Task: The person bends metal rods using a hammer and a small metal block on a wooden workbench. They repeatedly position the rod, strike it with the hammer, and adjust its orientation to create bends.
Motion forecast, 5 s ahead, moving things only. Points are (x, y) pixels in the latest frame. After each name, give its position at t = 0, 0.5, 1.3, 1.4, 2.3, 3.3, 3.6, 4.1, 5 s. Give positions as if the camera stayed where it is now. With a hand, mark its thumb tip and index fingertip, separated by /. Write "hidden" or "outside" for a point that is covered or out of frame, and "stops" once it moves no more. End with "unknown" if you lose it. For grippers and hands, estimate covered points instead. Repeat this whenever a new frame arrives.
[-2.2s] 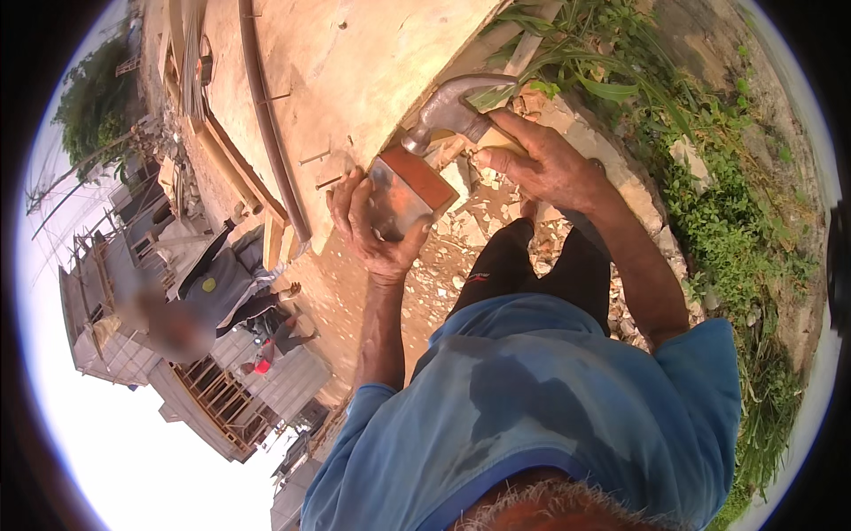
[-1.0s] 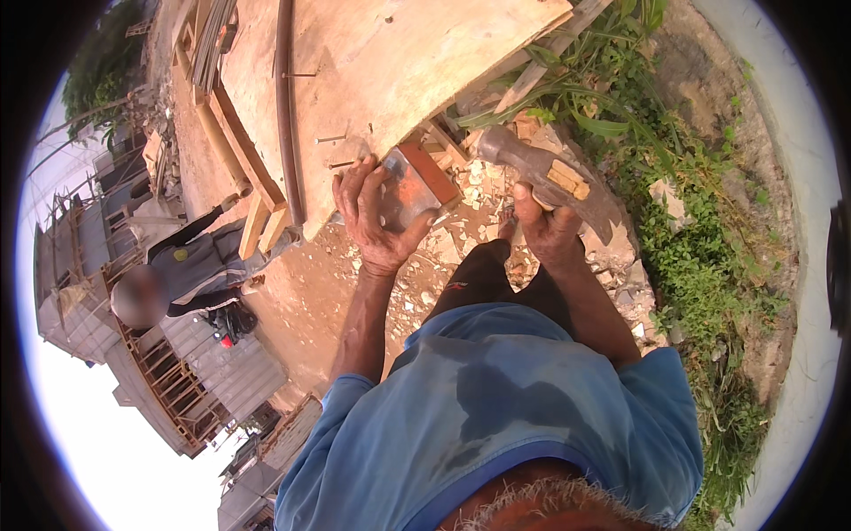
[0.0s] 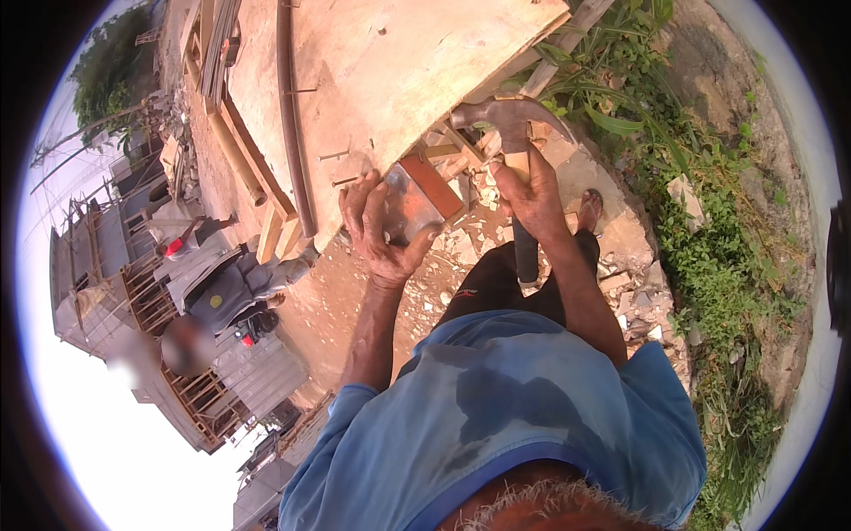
claw hammer: (519, 170) (529, 165) (595, 174) (606, 175) hidden (318, 283) (303, 272) (323, 257) (302, 262)
left hand: (441, 225)/(384, 182) (450, 218)/(394, 177) (429, 224)/(377, 186) (406, 220)/(359, 186) (236, 127)/(234, 108) (427, 211)/(424, 202) (434, 202)/(433, 194) (430, 203)/(429, 193) (428, 180)/(426, 168)
right hand: (490, 178)/(493, 150) (498, 163)/(503, 140) (571, 168)/(577, 160) (587, 170)/(595, 162) (612, 333)/(622, 328) (361, 313)/(365, 280) (341, 296)/(343, 262) (339, 287)/(316, 232) (316, 267)/(310, 255)

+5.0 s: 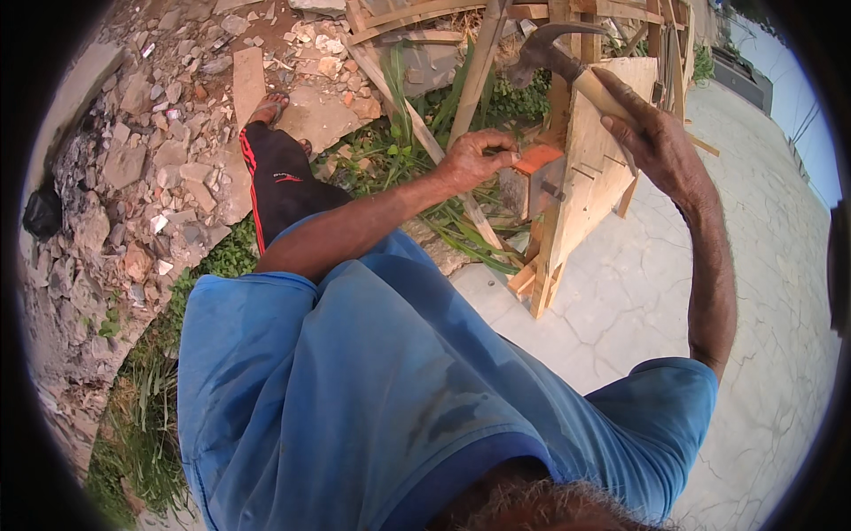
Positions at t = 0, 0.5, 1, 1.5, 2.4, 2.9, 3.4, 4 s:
claw hammer: (614, 109) (597, 140) (595, 139) (616, 116) (637, 119) (617, 178) (578, 179) (637, 100)
left hand: (515, 158)/(517, 155) (536, 198)/(519, 158) (533, 196)/(515, 166) (537, 197)/(517, 165) (539, 198)/(521, 165) (534, 196)/(520, 161) (537, 194)/(510, 181) (535, 198)/(501, 190)
right hand: (604, 128)/(598, 82) (605, 140)/(600, 93) (597, 150)/(584, 103) (616, 130)/(613, 78) (612, 150)/(621, 98) (603, 200)/(621, 152) (589, 201)/(584, 149) (621, 134)/(625, 83)

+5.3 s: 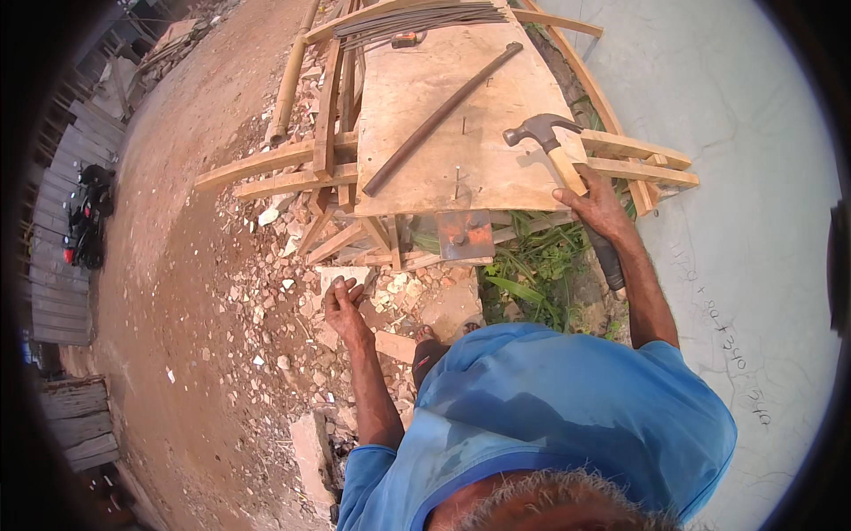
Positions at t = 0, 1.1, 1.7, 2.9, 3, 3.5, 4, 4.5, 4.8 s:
claw hammer: (574, 186) (576, 160) stops
long rusty rebar bending lever: (441, 113) (454, 126) (481, 124) (506, 280) (505, 311) (500, 285) (495, 282) stops
thin steel rod: hidden hidden hidden (400, 225) (429, 208) (446, 228) stops
left hand: (340, 280)/(345, 276) (373, 62)/(369, 56) (373, 45)/(377, 50) (339, 125)/(357, 148) (329, 132)/(363, 152) (443, 275)/(465, 273) (437, 267)/(468, 274) (431, 258)/(465, 269) (429, 255)/(465, 270)
right hand: (558, 190)/(562, 176) (455, 108)/(473, 96) (494, 92)/(499, 91) (457, 332)/(468, 333) (456, 332)/(463, 333) (459, 331)/(469, 330) (460, 330)/(473, 332) (458, 328)/(472, 325) (457, 334)/(467, 332)

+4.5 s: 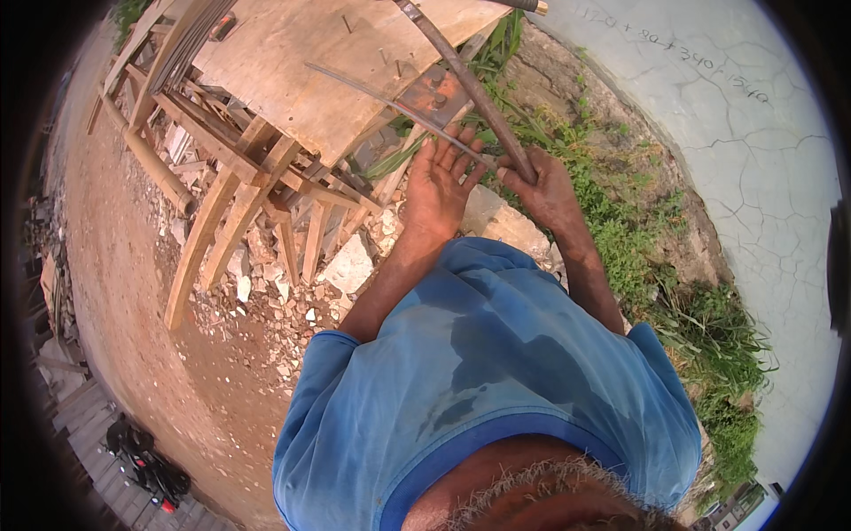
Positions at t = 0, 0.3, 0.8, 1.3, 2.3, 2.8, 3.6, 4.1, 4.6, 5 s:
long rusty rebar bending lever: (492, 117) (495, 118) (496, 123) (526, 136) (558, 164) (561, 150) (560, 149) (566, 133) (574, 140) (587, 154)
thin steel rod: (410, 113) (414, 113) (414, 114) (420, 129) (451, 121) (459, 105) (462, 111) (465, 105) (460, 116) (461, 119)
left hand: (425, 140)/(457, 128) (424, 138)/(459, 128) (420, 139)/(453, 126) (404, 138)/(444, 128) (445, 120)/(454, 118) (452, 101)/(458, 107) (453, 106)/(461, 110) (451, 96)/(465, 89) (421, 93)/(457, 87) (431, 97)/(458, 92)
right hand: (502, 176)/(507, 166) (507, 179)/(509, 174) (508, 188)/(510, 181) (532, 196)/(536, 183) (546, 221)/(542, 214) (546, 195)/(539, 190) (547, 197)/(541, 193) (549, 195)/(543, 190) (561, 186)/(546, 178) (567, 190)/(556, 184)

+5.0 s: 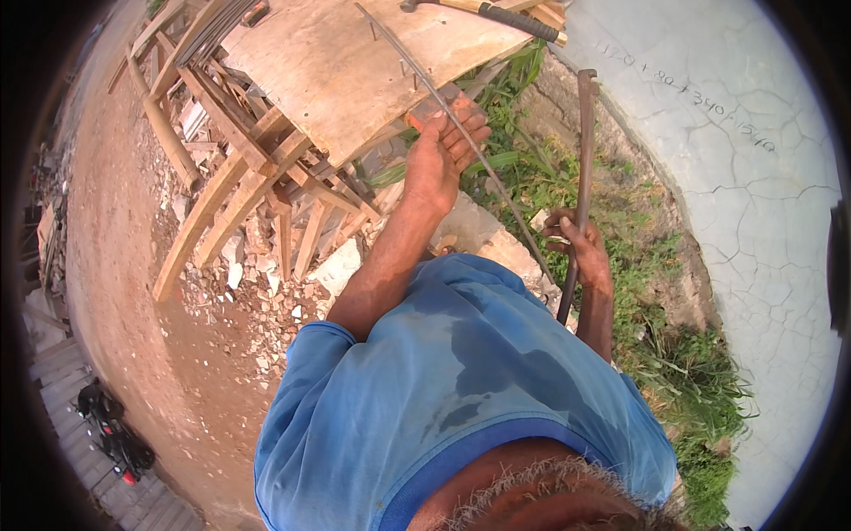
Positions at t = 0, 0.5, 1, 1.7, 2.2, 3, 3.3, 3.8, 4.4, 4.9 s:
long rusty rebar bending lever: (586, 186) (556, 176) (539, 178) (542, 184) (555, 186) (566, 192) (566, 192) (559, 200) (520, 165) (517, 158)
left hand: (442, 113)/(469, 111) (461, 120)/(472, 130) (471, 141)/(454, 157) (493, 179)/(496, 194) (438, 136)/(437, 143) (413, 91)/(403, 66) (439, 95)/(407, 65) (434, 106)/(398, 63) (436, 105)/(401, 63) (441, 106)/(405, 62)
right hand: (562, 219)/(552, 213) (535, 225)/(526, 214) (520, 219)/(514, 215) (523, 230)/(518, 227) (537, 230)/(533, 226) (550, 235)/(544, 233) (549, 236)/(545, 235) (542, 240)/(541, 246) (498, 176)/(494, 179) (500, 176)/(499, 180)

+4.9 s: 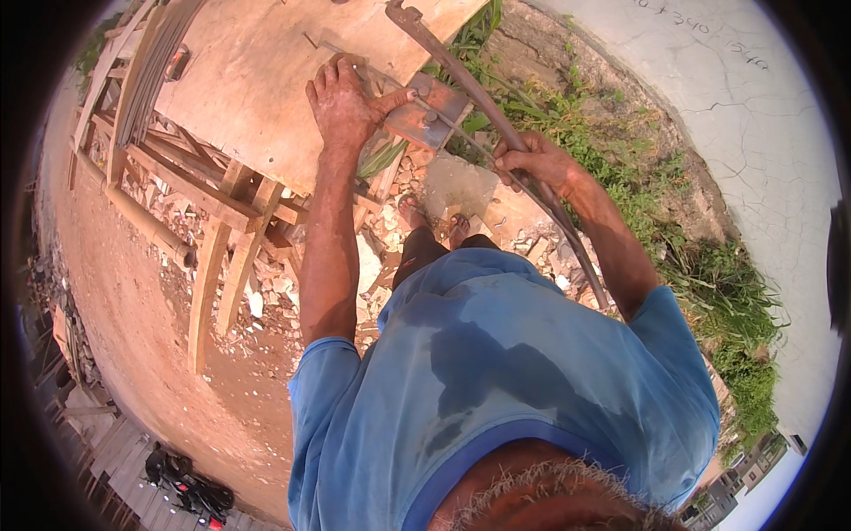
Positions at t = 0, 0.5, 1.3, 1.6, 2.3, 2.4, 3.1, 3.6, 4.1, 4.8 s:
long rusty rebar bending lever: (512, 137) (503, 123) (510, 121) (514, 111) (507, 123) (511, 127) (591, 154) (579, 102) (574, 108) (593, 191)
thin steel rod: (452, 129) (451, 124) (454, 119) (462, 119) (462, 130) (460, 131) (479, 151) (476, 148) (467, 141) (452, 159)
left hand: (413, 97)/(356, 60) (420, 99)/(362, 60) (409, 122)/(376, 97) (473, 170)/(454, 149) (474, 141)/(490, 150) (475, 140)/(492, 151) (478, 151)/(499, 155) (478, 150)/(497, 155) (476, 151)/(492, 155) (463, 267)/(476, 280)
right hand: (499, 161)/(498, 164) (498, 167)/(498, 165) (508, 161)/(504, 159) (514, 152)/(511, 150) (498, 163)/(497, 163) (501, 163)/(505, 164) (605, 169)/(612, 168) (592, 111)/(592, 98) (637, 124)/(647, 122) (649, 254)/(654, 257)

